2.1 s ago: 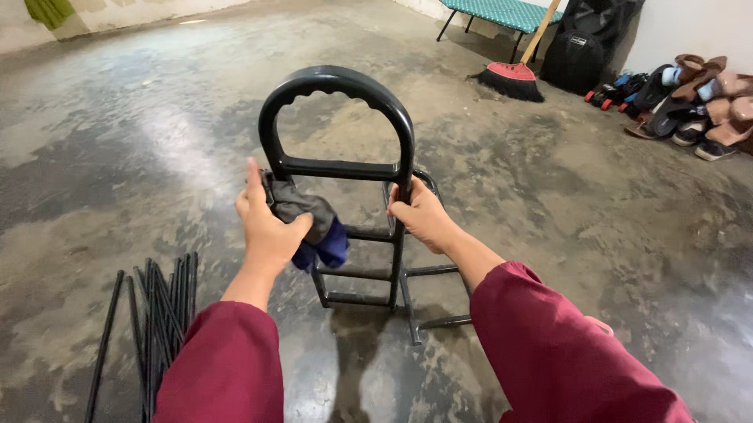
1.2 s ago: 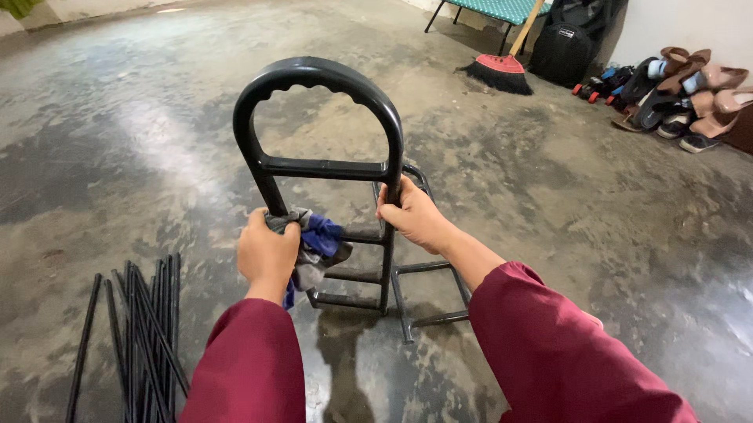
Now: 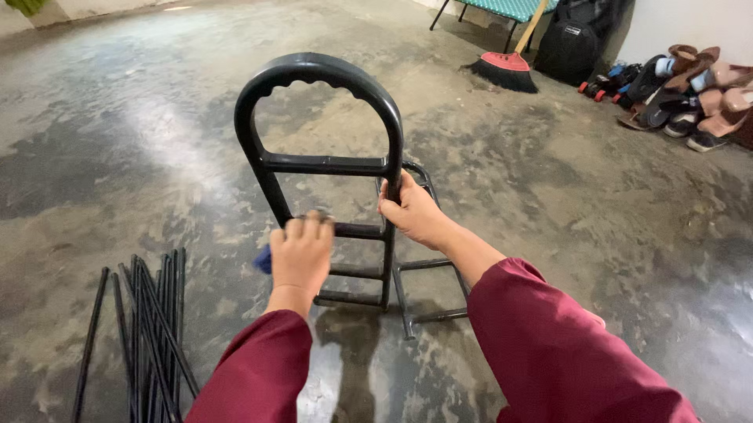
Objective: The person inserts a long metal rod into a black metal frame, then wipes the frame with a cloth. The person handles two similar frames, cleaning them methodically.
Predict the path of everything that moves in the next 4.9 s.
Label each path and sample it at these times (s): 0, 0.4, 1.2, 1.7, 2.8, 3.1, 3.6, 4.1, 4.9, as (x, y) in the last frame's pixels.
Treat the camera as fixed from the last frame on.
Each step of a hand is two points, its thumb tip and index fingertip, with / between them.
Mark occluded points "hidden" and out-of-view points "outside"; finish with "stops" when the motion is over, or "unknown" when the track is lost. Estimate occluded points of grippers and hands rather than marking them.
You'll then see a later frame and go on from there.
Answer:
black ladder-shaped frame with rounded handle: (339, 230) (343, 226) (338, 223) (336, 225) (341, 218) (341, 220) (336, 221) (323, 198) (383, 243)
grey and blue cloth: (278, 254) (310, 266) (384, 248) (384, 249) (322, 263) (296, 256) (302, 258) (312, 213) (287, 227)
left hand: (319, 239)/(324, 218) (341, 240)/(346, 217) (373, 229)/(368, 200) (373, 225)/(376, 201) (363, 246)/(369, 219) (341, 237)/(349, 216) (295, 236)/(302, 211) (297, 210)/(308, 178) (286, 216)/(303, 191)
right hand: (382, 203)/(383, 191) (382, 201)/(385, 188) (395, 157)/(388, 146) (392, 161)/(385, 151) (386, 216)/(401, 178) (387, 222)/(395, 202) (375, 219)/(381, 198) (355, 188)/(359, 165) (349, 230)/(353, 216)

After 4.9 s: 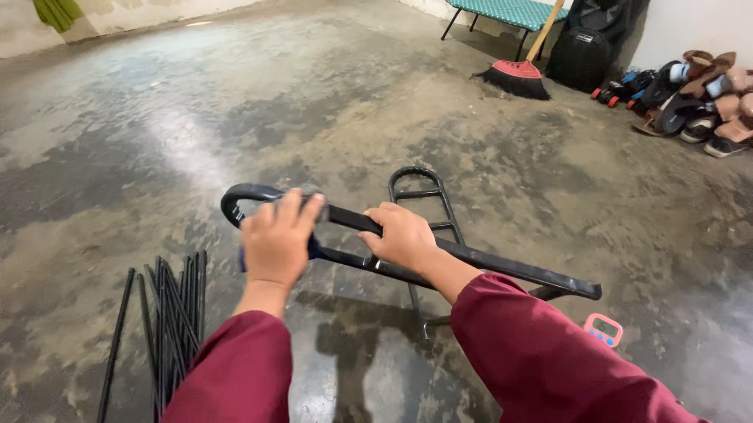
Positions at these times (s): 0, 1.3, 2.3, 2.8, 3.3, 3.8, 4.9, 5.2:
black ladder-shaped frame with rounded handle: (394, 249) (368, 208) (346, 204) (302, 166) (266, 165) (281, 184) (267, 180) (277, 160)
grey and blue cloth: (301, 233) (287, 243) (302, 274) (289, 263) (282, 265) (266, 271) (254, 276) (315, 294)
left hand: (301, 223)/(317, 199) (276, 229)/(282, 194) (301, 233)/(287, 232) (270, 210)/(254, 220) (257, 218)/(232, 228) (279, 247)/(287, 226) (273, 247)/(280, 224) (310, 261)/(318, 241)
right hand: (361, 236)/(364, 223) (393, 182)/(396, 184) (398, 175)/(395, 182) (378, 218)/(381, 208) (380, 221)/(395, 229) (393, 221)/(401, 222) (381, 222)/(392, 224) (380, 216)/(393, 226)

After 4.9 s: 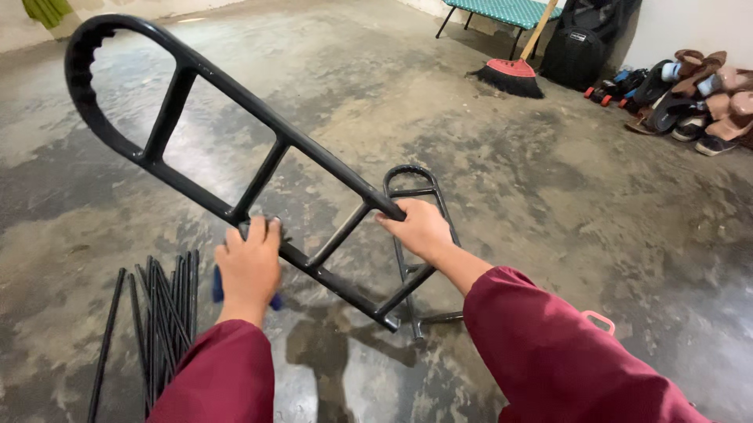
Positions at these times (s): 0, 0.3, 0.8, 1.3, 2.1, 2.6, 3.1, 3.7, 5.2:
black ladder-shaped frame with rounded handle: (261, 179) (271, 158) (266, 180) (267, 179) (256, 174) (274, 164) (275, 160) (363, 213) (377, 200)
grey and blue cloth: (249, 275) (311, 292) (342, 288) (350, 267) (357, 255) (330, 287) (315, 291) (277, 293) (302, 298)
left hand: (268, 245)/(276, 223) (306, 260)/(314, 239) (335, 239)/(333, 216) (342, 243)/(339, 215) (348, 232)/(340, 206) (322, 256)/(318, 236) (302, 250)/(303, 244) (302, 273)/(304, 272) (334, 266)/(340, 251)
right hand: (377, 220)/(388, 221) (376, 214)/(389, 224) (370, 225)/(386, 230) (367, 227)/(385, 236) (365, 234)/(373, 234) (371, 232)/(384, 240) (366, 237)/(377, 231) (422, 248)/(404, 215) (407, 253)/(408, 246)

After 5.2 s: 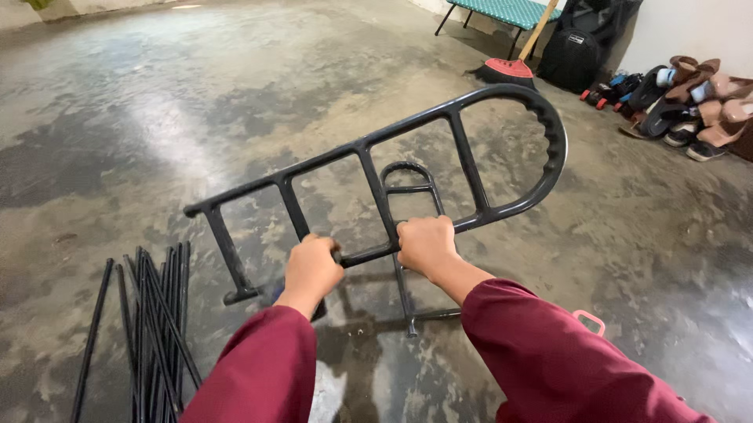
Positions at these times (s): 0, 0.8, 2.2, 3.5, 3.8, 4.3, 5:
black ladder-shaped frame with rounded handle: (378, 196) (400, 180) (405, 199) (404, 207) (409, 198) (401, 199) (406, 194)
grey and blue cloth: (299, 294) (293, 265) (378, 283) (317, 264) (273, 278) (365, 280) (296, 276)
left hand: (332, 262)/(338, 247) (333, 240)/(340, 221) (371, 259)/(389, 231) (320, 250)/(333, 216) (271, 249)/(278, 219) (357, 261)/(363, 224) (286, 250)/(292, 220)
right hand: (406, 251)/(408, 244) (414, 237)/(412, 230) (405, 246)/(411, 245) (404, 254)/(411, 247) (424, 245)/(424, 241) (407, 248)/(409, 245) (416, 245)/(418, 242)

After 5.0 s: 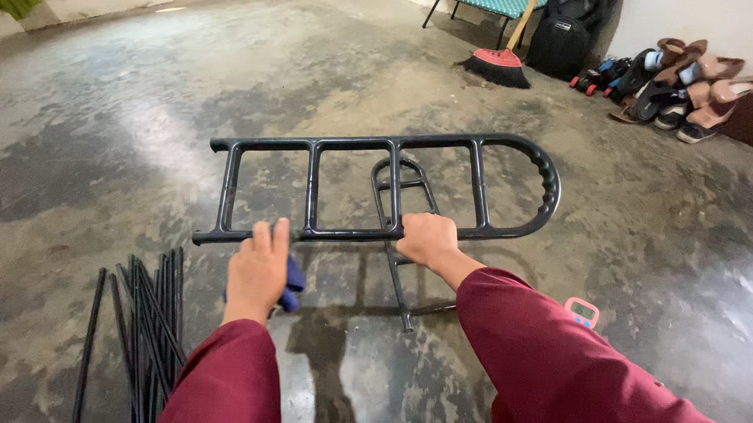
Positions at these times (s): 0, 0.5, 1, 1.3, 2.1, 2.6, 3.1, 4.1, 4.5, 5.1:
black ladder-shaped frame with rounded handle: (394, 188) (388, 188) (394, 185) (406, 182) (388, 192) (394, 191) (415, 211) (437, 191) (441, 201) (441, 201)
grey and blue cloth: (286, 277) (356, 279) (332, 268) (293, 268) (291, 264) (299, 268) (304, 273) (313, 294) (325, 288) (344, 292)
left hand: (275, 251)/(279, 221) (342, 257)/(343, 219) (326, 244)/(337, 216) (286, 240)/(294, 215) (285, 247)/(287, 240) (298, 248)/(296, 244) (310, 254)/(313, 249) (304, 258)/(311, 242) (309, 254)/(323, 237) (332, 254)/(339, 240)
right hand: (407, 239)/(408, 236) (397, 242)/(400, 238) (402, 239)/(405, 234) (421, 234)/(423, 230) (399, 245)/(409, 220) (330, 263)/(340, 235) (341, 264)/(353, 256) (367, 260)/(372, 251) stops

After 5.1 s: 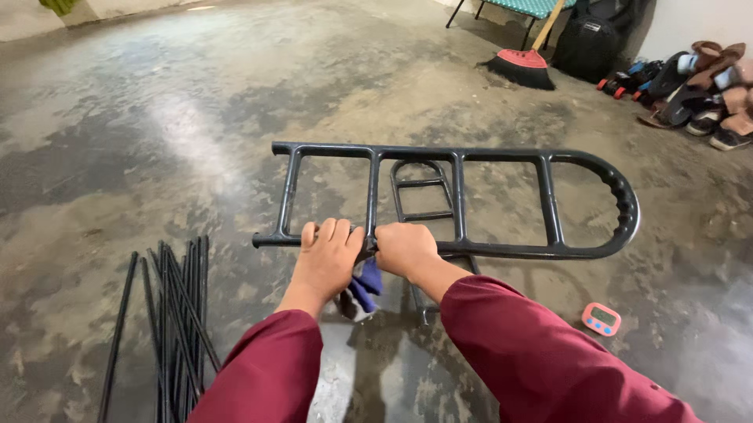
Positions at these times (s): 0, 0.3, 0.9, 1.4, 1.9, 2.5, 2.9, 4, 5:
black ladder-shaped frame with rounded handle: (459, 200) (458, 200) (465, 173) (479, 171) (455, 158) (452, 157) (457, 121) (470, 81) (404, 82)
grey and blue cloth: (360, 286) (316, 278) (295, 301) (304, 270) (304, 288) (296, 288) (313, 276) (366, 293) (362, 274)
left hand: (350, 248)/(357, 234) (310, 248)/(318, 229) (290, 267)/(289, 254) (299, 231)/(275, 216) (308, 242)/(268, 237) (290, 232)/(272, 236) (296, 216)/(284, 220) (356, 243)/(338, 243) (355, 267)/(363, 259)
right hand: (381, 255)/(386, 247) (381, 256)/(388, 246) (403, 248)/(407, 241) (406, 241)/(411, 235) (403, 245)/(406, 240) (397, 246)/(401, 240) (409, 208)/(407, 176) (441, 185)/(457, 186) (409, 196)/(420, 186)

